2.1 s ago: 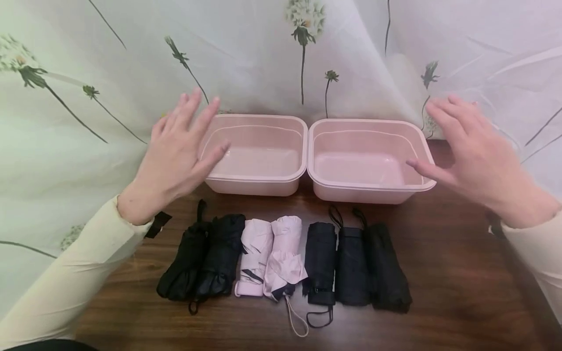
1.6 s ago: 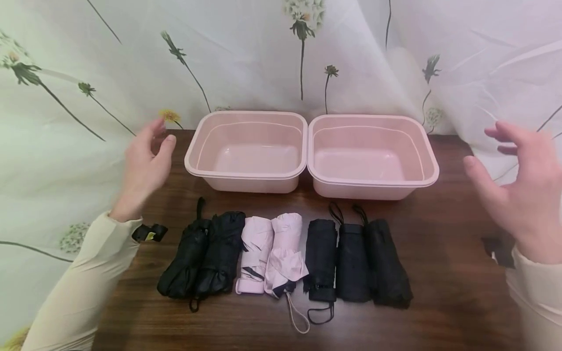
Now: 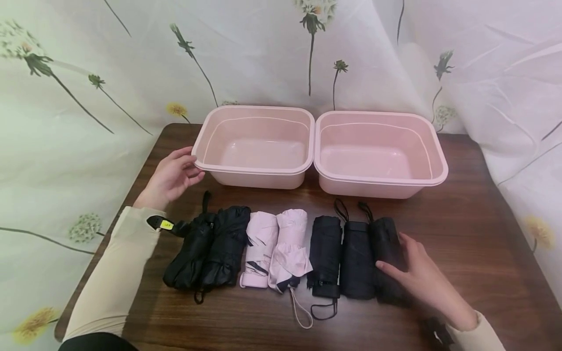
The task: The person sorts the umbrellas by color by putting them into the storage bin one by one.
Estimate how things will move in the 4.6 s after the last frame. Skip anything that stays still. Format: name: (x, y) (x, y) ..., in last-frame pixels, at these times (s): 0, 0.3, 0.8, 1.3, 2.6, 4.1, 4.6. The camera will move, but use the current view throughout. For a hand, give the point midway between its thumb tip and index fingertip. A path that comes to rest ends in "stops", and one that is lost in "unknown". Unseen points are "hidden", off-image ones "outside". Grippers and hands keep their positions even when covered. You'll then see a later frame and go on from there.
black folded umbrella: (389, 261) (389, 260) (388, 259) (391, 260) (406, 249) (420, 162) (404, 130)
right hand: (377, 247) (375, 249) (374, 249) (377, 249) (395, 245) (407, 165) (391, 131)

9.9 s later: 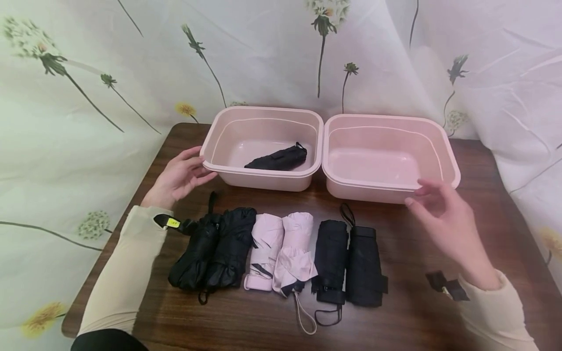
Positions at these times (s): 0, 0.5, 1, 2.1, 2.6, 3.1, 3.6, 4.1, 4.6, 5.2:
black folded umbrella: (364, 266) (364, 266) (363, 266) (364, 266) (365, 266) (365, 266) (365, 267) (367, 263) (372, 252) (388, 230)
right hand: (400, 191) (361, 227) (349, 239) (346, 246) (347, 248) (349, 248) (349, 247) (352, 243) (358, 233) (377, 213)

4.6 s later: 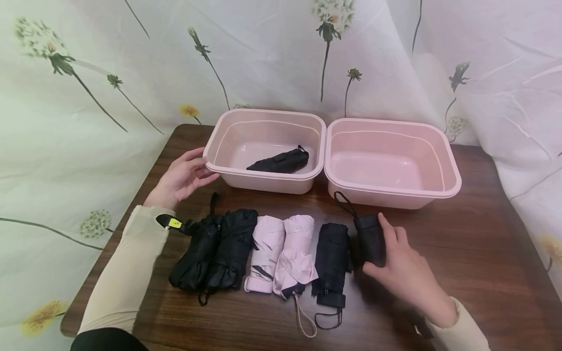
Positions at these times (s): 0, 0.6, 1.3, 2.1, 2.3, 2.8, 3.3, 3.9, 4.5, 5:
black folded umbrella: (373, 255) (390, 234) (409, 196) (416, 160) (413, 151) (394, 130) (369, 126) (336, 126) (319, 129) (313, 134)
right hand: (360, 236) (379, 217) (399, 182) (404, 156) (400, 147) (381, 126) (357, 120) (325, 120) (311, 121) (306, 124)

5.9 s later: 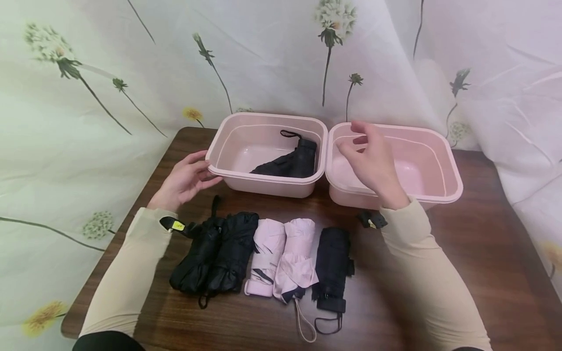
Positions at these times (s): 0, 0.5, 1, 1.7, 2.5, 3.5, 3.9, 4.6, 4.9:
right hand: (334, 132) (367, 131) (398, 161) (344, 213) (324, 236) (319, 241) (320, 241) stops

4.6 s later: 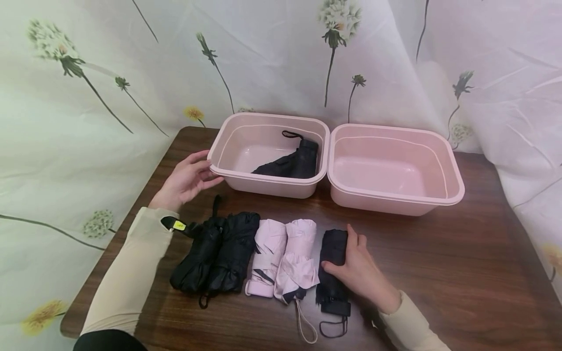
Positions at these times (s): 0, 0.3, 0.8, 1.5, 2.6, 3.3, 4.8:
black folded umbrella: (335, 272) (336, 272) (340, 268) (356, 255) (390, 199) (405, 157) (316, 133)
right hand: (324, 242) (326, 242) (334, 235) (352, 221) (394, 171) (405, 140) (314, 123)

